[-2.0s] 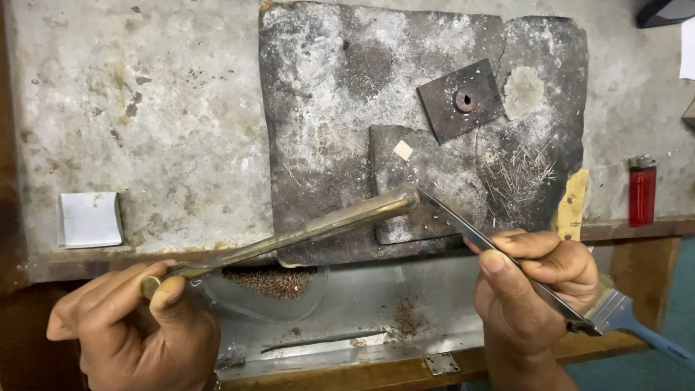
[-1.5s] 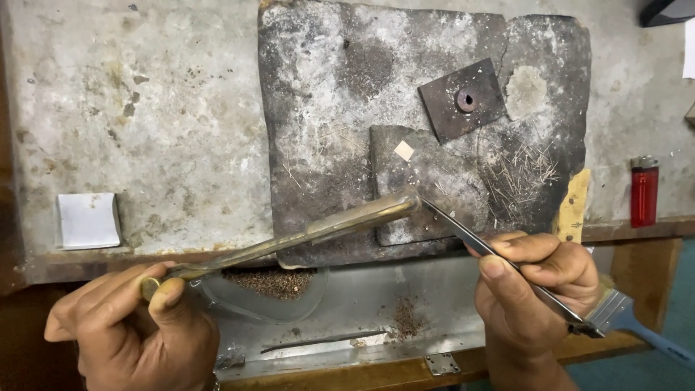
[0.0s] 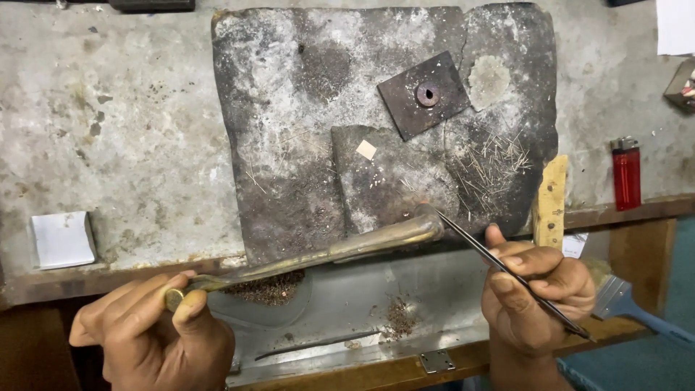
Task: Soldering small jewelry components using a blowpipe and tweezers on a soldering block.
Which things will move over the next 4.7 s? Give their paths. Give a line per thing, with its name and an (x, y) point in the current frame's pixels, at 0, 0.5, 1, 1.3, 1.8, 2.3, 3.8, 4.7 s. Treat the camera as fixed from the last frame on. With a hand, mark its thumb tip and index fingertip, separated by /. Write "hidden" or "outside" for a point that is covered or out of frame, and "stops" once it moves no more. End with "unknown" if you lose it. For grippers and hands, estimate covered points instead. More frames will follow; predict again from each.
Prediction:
brass blowpipe torch: (311, 258) (309, 256) (310, 255) (311, 254) (312, 254) (296, 254) (271, 246) (261, 244)
steel tweezers: (511, 273) (510, 273) (512, 275) (514, 277) (513, 277) (507, 271) (503, 286) (485, 253)
left hand: (190, 292)/(176, 283) (189, 288)/(174, 282) (190, 285)/(175, 281) (193, 285)/(178, 277) (195, 284)/(180, 277) (180, 290)/(166, 282) (143, 294)/(130, 297) (133, 293)/(119, 294)
right hand: (503, 284)/(535, 289) (500, 282)/(532, 289) (499, 283)/(530, 286) (499, 284)/(530, 287) (499, 283)/(531, 287) (499, 282)/(533, 287) (479, 288)/(520, 296) (465, 250)/(502, 254)

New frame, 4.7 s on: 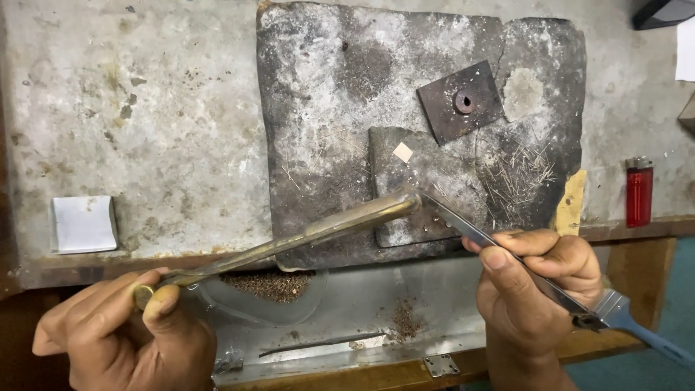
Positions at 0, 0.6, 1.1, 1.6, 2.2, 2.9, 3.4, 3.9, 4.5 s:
brass blowpipe torch: (289, 241) (284, 246) (285, 246) (276, 238) (324, 271) (328, 266) stops
steel tweezers: (513, 263) (507, 262) (508, 266) (504, 259) (536, 290) stops
left hand: (163, 284)/(145, 285) (156, 283)/(143, 283) (159, 281)/(144, 281) (143, 286)/(131, 287) (193, 292)/(178, 286) (208, 288)/(196, 279) (208, 282)/(194, 276) (214, 280)/(200, 275) (213, 280)/(199, 274)
right hand: (492, 259)/(530, 265) (493, 264)/(530, 269) (489, 265)/(526, 271) (492, 263)/(528, 271) (530, 303)/(564, 309) (521, 300)/(556, 305) stops

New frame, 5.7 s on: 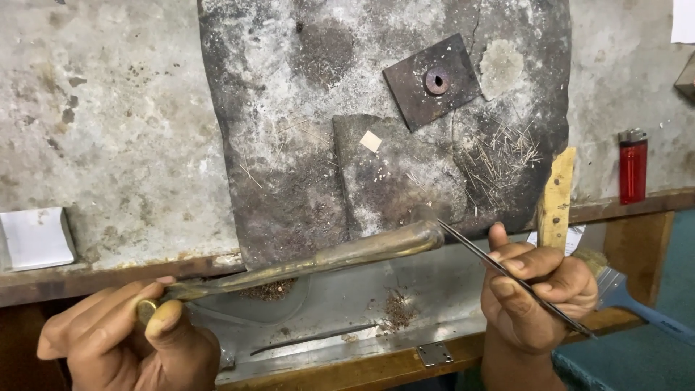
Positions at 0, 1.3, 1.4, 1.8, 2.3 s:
brass blowpipe torch: (301, 267) (250, 262) (251, 262) (247, 262) (237, 265)
steel tweezers: (516, 278) (511, 280) (508, 281) (503, 285) (601, 324)
left hand: (162, 297)/(153, 290) (105, 308)/(119, 289) (108, 305)/(127, 286) (103, 311)/(114, 290) (86, 324)/(82, 311)
right hand: (503, 288)/(540, 293) (503, 292)/(542, 297) (502, 292)/(540, 297) (494, 295)/(533, 299) (606, 338)/(625, 334)

